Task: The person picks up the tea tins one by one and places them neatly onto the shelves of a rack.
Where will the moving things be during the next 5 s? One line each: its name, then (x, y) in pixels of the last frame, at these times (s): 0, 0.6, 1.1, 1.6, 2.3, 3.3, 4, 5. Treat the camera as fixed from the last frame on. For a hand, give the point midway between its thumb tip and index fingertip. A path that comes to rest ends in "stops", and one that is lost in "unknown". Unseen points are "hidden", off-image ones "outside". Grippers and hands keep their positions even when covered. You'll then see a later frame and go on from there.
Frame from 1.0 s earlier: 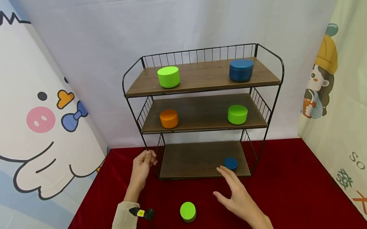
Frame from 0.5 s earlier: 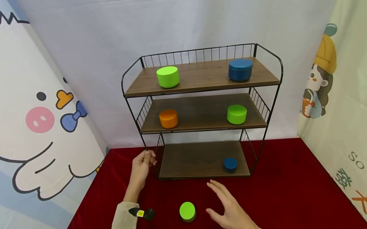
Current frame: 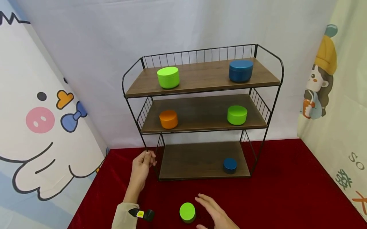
small lime-green round tea tin: (188, 212) (188, 212) (188, 212) (188, 212) (186, 211) (186, 207) (187, 194) (181, 182)
right hand: (193, 204) (189, 209) (184, 210) (181, 209) (181, 206) (181, 202) (183, 190) (177, 178)

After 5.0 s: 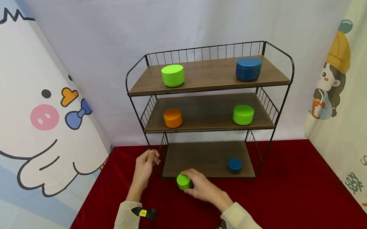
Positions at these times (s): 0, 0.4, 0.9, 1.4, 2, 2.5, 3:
small lime-green round tea tin: (184, 181) (184, 179) (181, 175) (177, 172) (175, 169) stops
right hand: (180, 178) (181, 176) (178, 172) (174, 169) (172, 166) stops

